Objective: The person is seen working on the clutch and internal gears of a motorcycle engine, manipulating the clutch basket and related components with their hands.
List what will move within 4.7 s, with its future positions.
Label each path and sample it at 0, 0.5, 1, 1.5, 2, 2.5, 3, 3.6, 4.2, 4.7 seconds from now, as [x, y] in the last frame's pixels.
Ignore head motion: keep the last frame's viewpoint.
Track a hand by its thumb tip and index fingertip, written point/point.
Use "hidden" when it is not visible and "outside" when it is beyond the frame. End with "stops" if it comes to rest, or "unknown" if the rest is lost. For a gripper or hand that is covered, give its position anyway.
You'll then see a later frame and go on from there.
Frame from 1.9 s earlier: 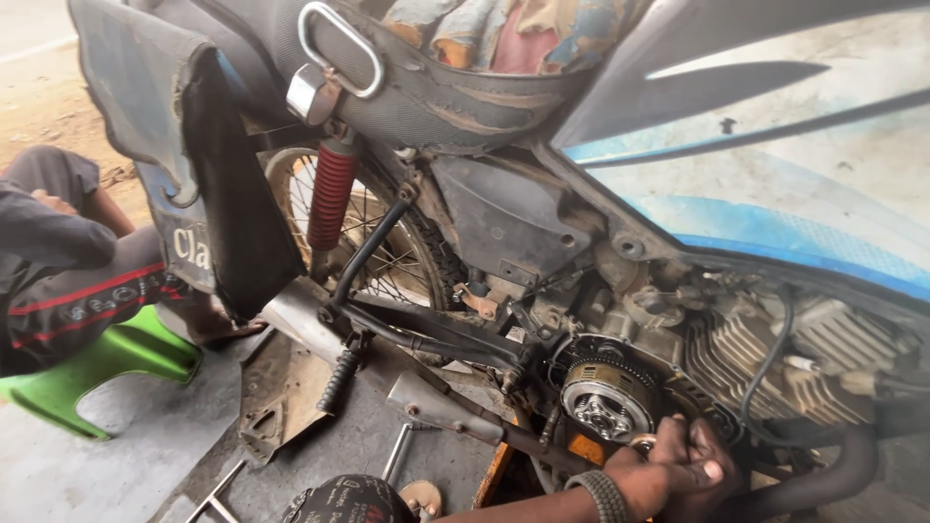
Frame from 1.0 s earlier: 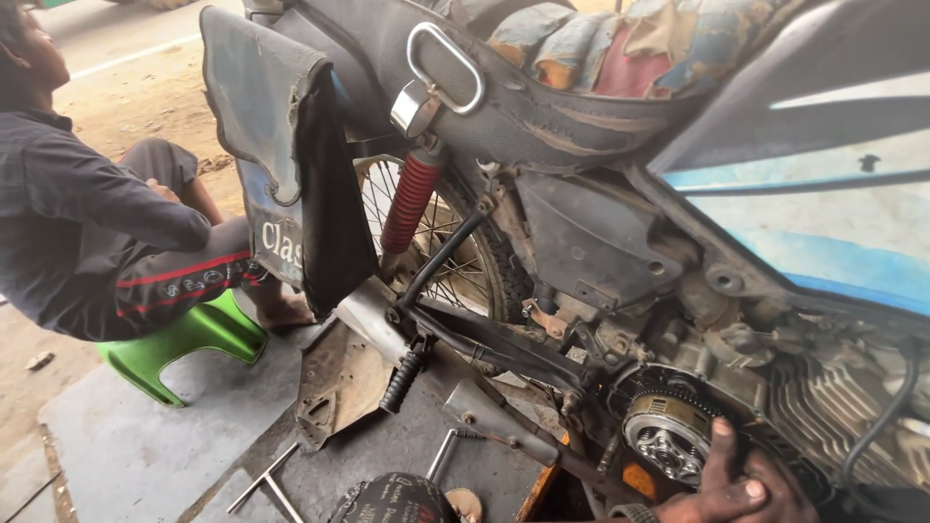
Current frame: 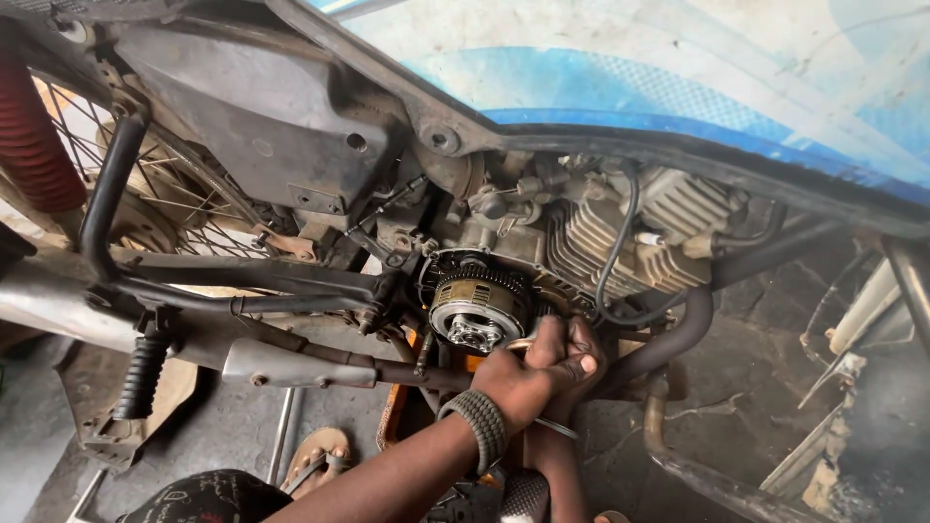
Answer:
left hand: [586, 363]/[548, 381] [591, 372]/[530, 374] [544, 335]/[515, 358] [508, 325]/[529, 288] [545, 326]/[544, 343] [571, 338]/[537, 353] [543, 335]/[510, 351] [550, 332]/[540, 339] [544, 332]/[544, 347] [560, 334]/[538, 355]
right hand: [549, 342]/[539, 338] [518, 361]/[512, 351] [514, 289]/[530, 332] [524, 291]/[526, 299] [549, 301]/[545, 317] [540, 313]/[539, 322] [536, 285]/[533, 313] [537, 285]/[534, 312] [535, 285]/[538, 311] [546, 290]/[543, 319]

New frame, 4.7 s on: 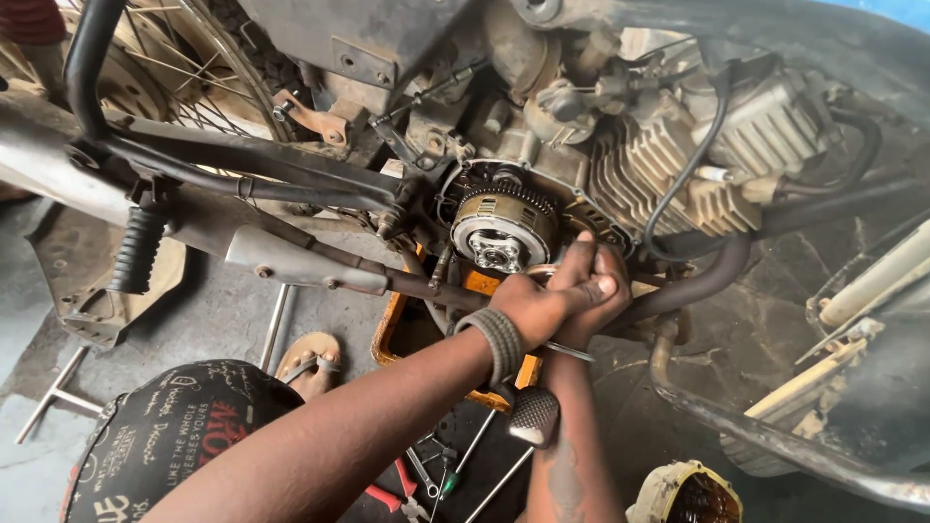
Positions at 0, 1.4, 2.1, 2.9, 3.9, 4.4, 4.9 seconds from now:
left hand: [600, 284]/[562, 305] [592, 286]/[555, 303] [398, 273]/[385, 246] [400, 263]/[388, 215] [429, 293]/[421, 248] [434, 297]/[424, 254] [440, 303]/[429, 261]
right hand: [585, 235]/[576, 266] [579, 236]/[585, 265] [549, 392]/[581, 332] [527, 431]/[555, 345] [554, 399]/[634, 320] [563, 394]/[634, 319] [559, 392]/[618, 335]

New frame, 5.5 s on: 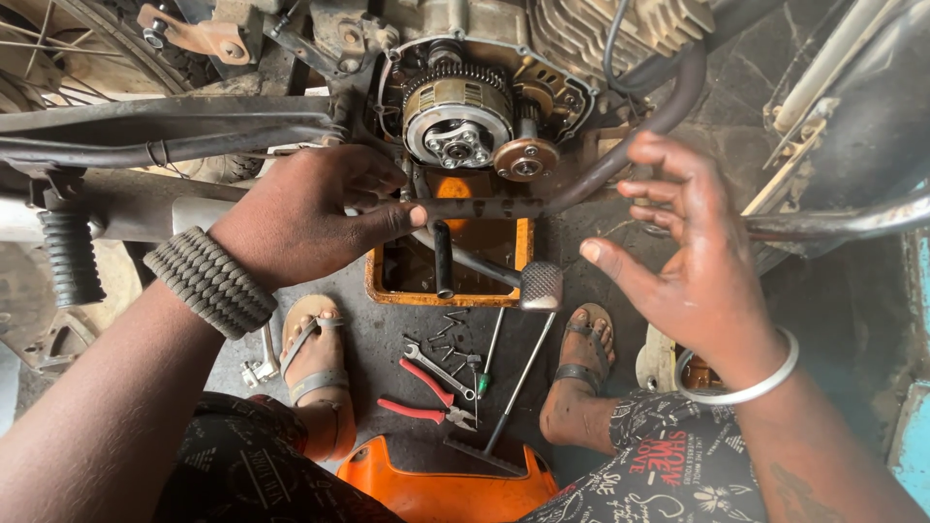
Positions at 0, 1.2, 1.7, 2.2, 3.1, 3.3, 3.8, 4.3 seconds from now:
left hand: [423, 221]/[395, 187] [432, 223]/[402, 192] [431, 187]/[390, 158] [437, 156]/[384, 120] [432, 169]/[392, 114] [431, 169]/[393, 113] [431, 173]/[390, 108] [430, 171]/[385, 96]
right hand: [588, 247]/[637, 161] [535, 274]/[587, 183] [533, 210]/[541, 153] [472, 167]/[503, 92] [457, 167]/[479, 77] stops

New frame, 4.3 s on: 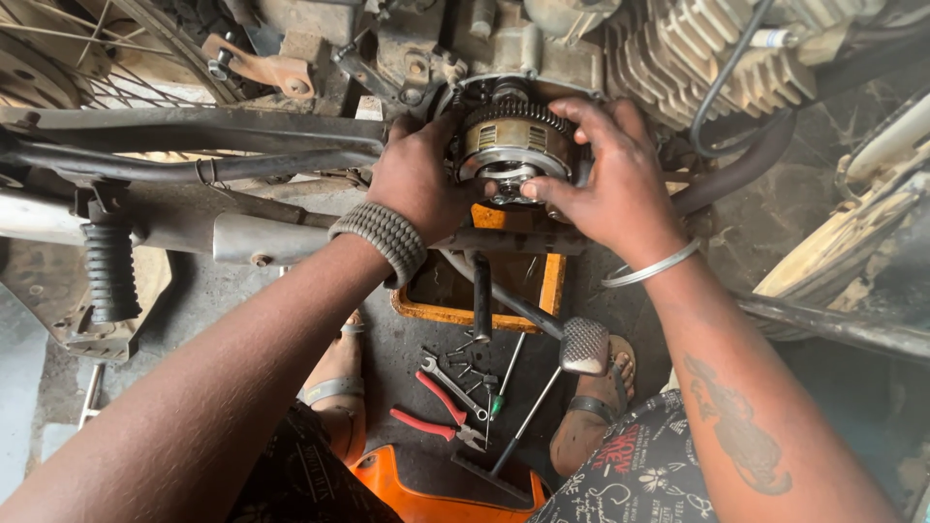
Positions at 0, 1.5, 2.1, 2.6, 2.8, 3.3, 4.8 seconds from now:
left hand: [492, 193]/[456, 112] [497, 190]/[453, 107] [491, 197]/[460, 112] [493, 191]/[458, 111] [490, 190]/[459, 112] [479, 175]/[466, 133] [480, 181]/[460, 114]
right hand: [524, 198]/[555, 105] [525, 195]/[559, 106] [528, 204]/[559, 107] [530, 197]/[563, 96] [535, 201]/[566, 101] [546, 209]/[583, 118] [584, 257]/[602, 193]

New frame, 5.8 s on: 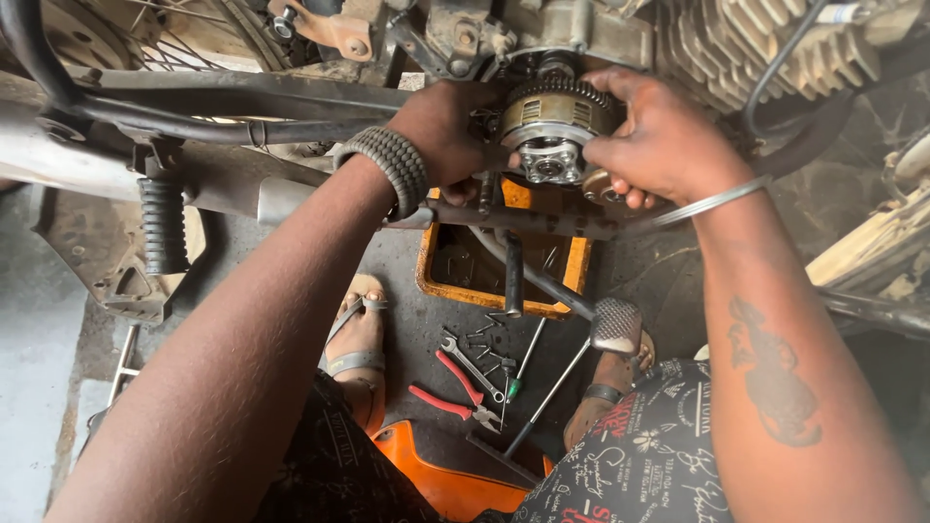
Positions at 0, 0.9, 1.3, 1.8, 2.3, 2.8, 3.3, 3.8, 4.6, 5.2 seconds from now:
left hand: [515, 166]/[504, 101] [510, 128]/[507, 105] [508, 130]/[502, 104] [507, 127]/[504, 95] [500, 118]/[491, 108] [509, 117]/[504, 100] [503, 127]/[501, 112] [504, 127]/[501, 108] [498, 127]/[497, 113] [498, 132]/[492, 116]
right hand: [592, 152]/[594, 79] [600, 140]/[581, 87] [603, 141]/[582, 89] [603, 137]/[580, 87] [598, 136]/[575, 85] [580, 131]/[583, 78] [587, 139]/[585, 81] stops

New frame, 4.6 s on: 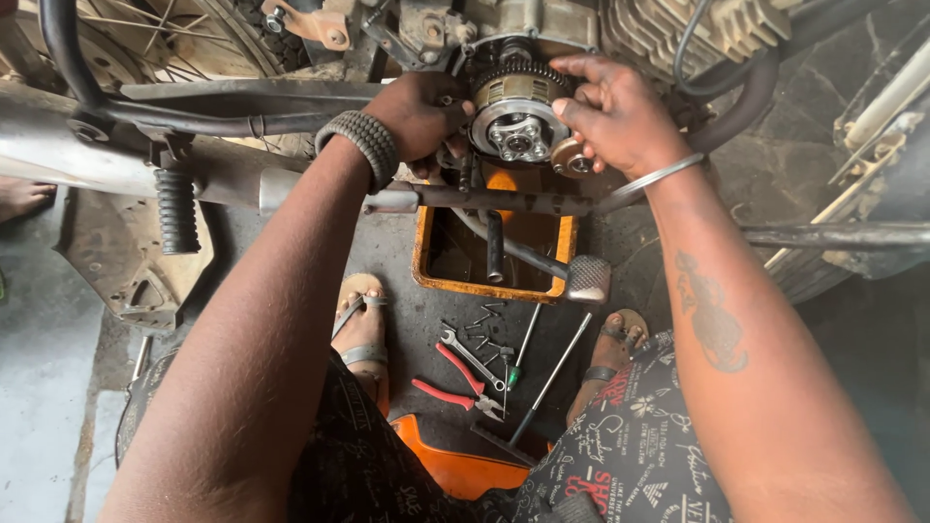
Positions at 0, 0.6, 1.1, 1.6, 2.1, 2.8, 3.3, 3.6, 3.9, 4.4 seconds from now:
left hand: [473, 109]/[472, 100] [473, 113]/[468, 103] [474, 117]/[468, 116] [472, 116]/[464, 115] [471, 115]/[462, 113] [456, 113]/[462, 106] [457, 115]/[463, 111] [481, 112]/[462, 121] [487, 109]/[459, 132] [487, 103]/[461, 130]
right hand: [556, 111]/[555, 66] [554, 115]/[553, 68] [553, 113]/[553, 66] [551, 112]/[552, 67] [551, 112]/[550, 66] [552, 110]/[551, 64] [551, 110]/[550, 64] [550, 112]/[554, 59] [556, 113]/[563, 69] [553, 105]/[572, 76]

